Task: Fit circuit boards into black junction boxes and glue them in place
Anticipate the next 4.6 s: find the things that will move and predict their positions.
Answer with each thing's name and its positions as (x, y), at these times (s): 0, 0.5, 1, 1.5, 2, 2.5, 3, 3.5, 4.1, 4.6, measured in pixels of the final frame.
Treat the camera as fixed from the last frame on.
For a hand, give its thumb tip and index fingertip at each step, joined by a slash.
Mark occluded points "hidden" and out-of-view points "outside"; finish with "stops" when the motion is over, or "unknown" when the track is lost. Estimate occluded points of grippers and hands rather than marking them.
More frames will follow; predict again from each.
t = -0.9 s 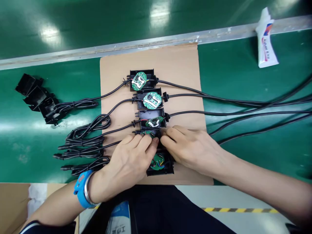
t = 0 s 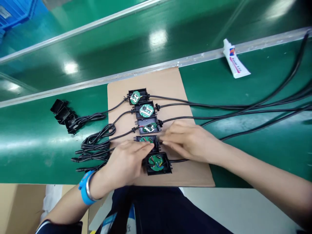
green circuit board with cables and black junction box: (149, 127) (149, 118) (149, 125) (147, 125) (147, 125) (146, 125) (150, 125) stops
left hand: (139, 148)/(151, 141) (125, 132)/(128, 130) (137, 127)/(138, 127) (135, 126)/(136, 127) (134, 128)/(137, 128) (132, 129)/(134, 132) (145, 132)/(147, 133) (145, 135)/(147, 135) (147, 132)/(153, 127) (149, 130)/(154, 123)
right hand: (167, 136)/(162, 138) (177, 122)/(168, 121) (169, 127)/(163, 130) (158, 131)/(155, 132) (157, 131)/(152, 129) (157, 130)/(150, 129) (163, 131)/(157, 127) (163, 121)/(165, 126) (163, 122)/(161, 123) (163, 118)/(156, 121)

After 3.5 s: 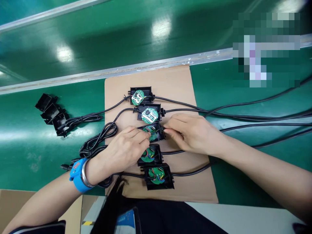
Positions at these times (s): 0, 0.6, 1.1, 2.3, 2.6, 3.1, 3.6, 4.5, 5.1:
green circuit board with cables and black junction box: (152, 133) (152, 131) (153, 130) (148, 142) stops
left hand: (146, 145)/(148, 144) (149, 142)/(155, 135) (151, 139)/(157, 130) (129, 113)/(128, 109) (128, 116)/(131, 117) (135, 117)/(135, 120) (133, 117)/(132, 120) (130, 121)/(130, 123) (142, 125)/(147, 124)
right hand: (168, 130)/(170, 135) (167, 130)/(164, 131) (167, 126)/(159, 127) (169, 112)/(164, 110) (173, 111)/(168, 113) (173, 122)/(159, 117) (158, 121)/(152, 118) (157, 123)/(152, 123) (170, 124)/(165, 123)

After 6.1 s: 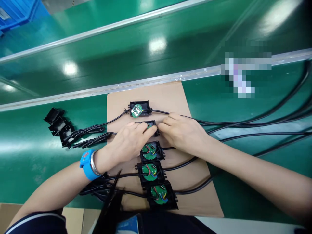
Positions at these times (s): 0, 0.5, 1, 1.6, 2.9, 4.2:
green circuit board with cables and black junction box: (149, 127) (148, 128) (143, 130) (146, 131) stops
left hand: (145, 136)/(152, 130) (144, 138)/(152, 132) (133, 131)/(133, 133) (123, 113)/(122, 113) (126, 105)/(126, 107) (125, 114)/(125, 117)
right hand: (163, 127)/(163, 132) (164, 126)/(161, 131) (136, 143)/(138, 131) (155, 111)/(153, 105) (145, 112)/(144, 111) (143, 113)/(142, 115)

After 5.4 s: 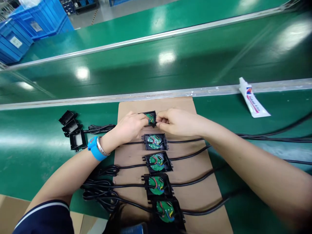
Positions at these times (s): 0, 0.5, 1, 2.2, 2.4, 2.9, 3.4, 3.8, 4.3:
green circuit board with cables and black junction box: (150, 118) (150, 121) (153, 122) (150, 121) (146, 124) (140, 121) (148, 124) stops
green circuit board with cables and black junction box: (157, 162) (157, 162) (157, 162) (157, 162) (157, 162) (157, 162) (155, 162) (161, 169) (161, 169)
left hand: (143, 125)/(146, 126) (141, 128)/(145, 128) (145, 130)/(149, 126) (145, 130)/(154, 124) (134, 124)/(142, 118) (134, 122)/(134, 124) (145, 166)/(145, 164) (128, 195)/(132, 173) (107, 197)/(112, 176)
right hand: (159, 124)/(161, 127) (161, 121)/(160, 124) (160, 122)/(158, 124) (159, 122)/(159, 124) (158, 121)/(155, 122) (134, 132)/(139, 126) (154, 174)/(151, 165) (193, 200)/(174, 172) (200, 209)/(198, 192)

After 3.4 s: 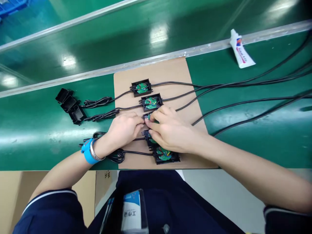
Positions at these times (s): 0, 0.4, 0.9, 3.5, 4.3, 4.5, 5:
bunch of empty black plastic housings: (71, 106) (71, 106) (71, 106) (74, 125) (74, 121) (74, 122) (87, 115)
white wrapping bag: hidden hidden hidden (61, 176) (35, 195) (26, 202) (24, 197)
left hand: (142, 124)/(143, 124) (131, 147)/(132, 131) (113, 156)/(115, 140) (63, 174)/(61, 173) unknown
right hand: (151, 126)/(148, 124) (183, 136)/(168, 121) (189, 147)/(189, 137) (82, 131)/(88, 126) (85, 120)/(74, 114) (86, 123)/(73, 112) (100, 115)/(90, 108)

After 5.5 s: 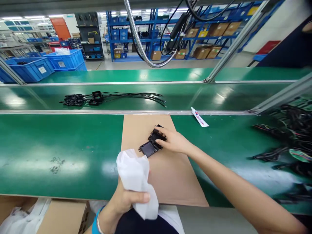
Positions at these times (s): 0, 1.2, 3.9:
bunch of empty black plastic housings: (154, 140) (149, 151) (149, 151)
white wrapping bag: (136, 181) (85, 134) (119, 218)
stack of black plastic housings: hidden (91, 151) (106, 147)
left hand: (146, 198)/(144, 170) (99, 150)/(91, 145) (126, 214)/(128, 204)
right hand: (157, 140)/(153, 130) (81, 123)/(89, 124) (102, 145)/(105, 146)

